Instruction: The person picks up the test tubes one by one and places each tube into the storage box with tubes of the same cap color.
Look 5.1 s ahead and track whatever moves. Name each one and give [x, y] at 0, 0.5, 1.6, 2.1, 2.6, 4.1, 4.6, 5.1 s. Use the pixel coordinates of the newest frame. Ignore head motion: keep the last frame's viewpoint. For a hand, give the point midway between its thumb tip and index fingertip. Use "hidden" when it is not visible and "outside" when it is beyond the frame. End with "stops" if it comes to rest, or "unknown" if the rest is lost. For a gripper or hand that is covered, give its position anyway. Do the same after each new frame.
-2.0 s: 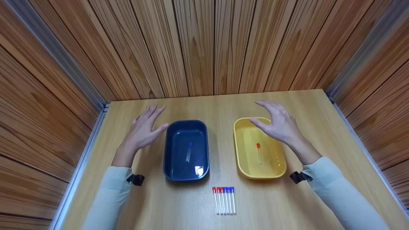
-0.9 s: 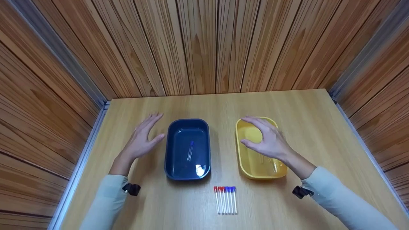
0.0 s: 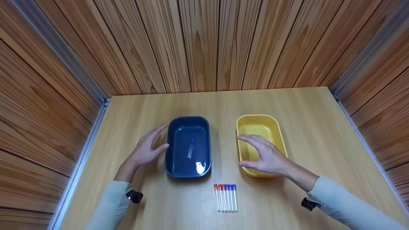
blue-capped test tube: [235, 198] [235, 198] [235, 198] [235, 198] [235, 198] [234, 197] [232, 194] [227, 182]
right hand: [241, 151] [237, 161] [233, 185] [232, 194] [234, 198] [235, 200] [232, 193] [227, 182]

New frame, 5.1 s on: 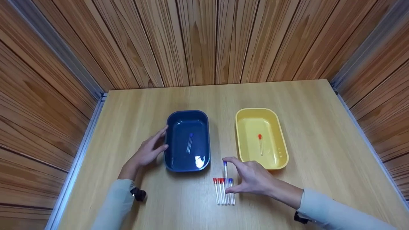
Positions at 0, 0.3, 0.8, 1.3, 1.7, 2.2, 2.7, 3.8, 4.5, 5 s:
blue-capped test tube: [226, 176] [222, 168] [216, 158] [208, 151] [197, 145] [189, 136] [187, 132] [181, 130] [182, 135] [183, 137]
right hand: [227, 176] [222, 169] [217, 158] [207, 150] [197, 143] [191, 135] [188, 131] [183, 129] [183, 135] [183, 137]

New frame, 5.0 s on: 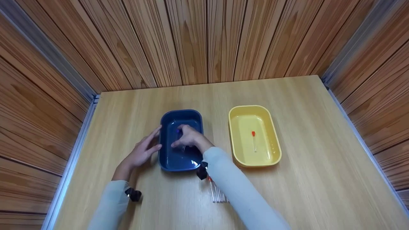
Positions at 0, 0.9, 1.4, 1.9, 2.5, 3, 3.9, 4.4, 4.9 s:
blue-capped test tube: [177, 137] [167, 140] stops
right hand: [178, 137] [177, 136] [178, 133] [179, 134] [180, 140] [185, 146] [203, 162] [210, 168] [220, 182]

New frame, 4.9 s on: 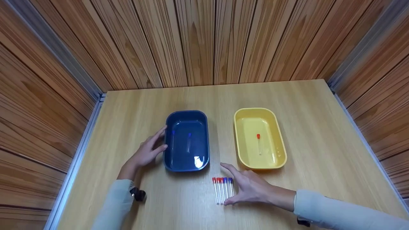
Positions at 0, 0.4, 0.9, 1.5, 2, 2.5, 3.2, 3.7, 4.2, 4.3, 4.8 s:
blue-capped test tube: [232, 190] [232, 190] [232, 190] [232, 189] [230, 187] [224, 167] [213, 154] [204, 148] [194, 144] [193, 143] [185, 138]
right hand: [224, 184] [230, 191] [231, 193] [231, 192] [229, 188] [224, 168] [213, 153] [203, 147] [195, 142] [193, 141] [185, 136]

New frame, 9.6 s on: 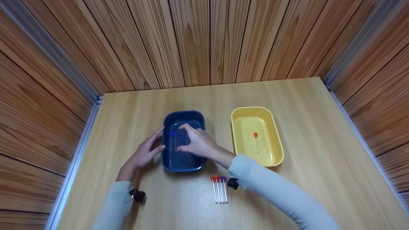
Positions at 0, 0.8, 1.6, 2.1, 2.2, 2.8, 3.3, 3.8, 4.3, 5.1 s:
blue-capped test tube: [226, 190] [226, 190] [226, 190] [226, 190] [226, 190] [226, 190] [226, 190] [225, 190] [226, 188] [223, 176]
right hand: [181, 138] [194, 154] [217, 174] [221, 186] [221, 188] [226, 190] [226, 192] [226, 191] [226, 189] [224, 177]

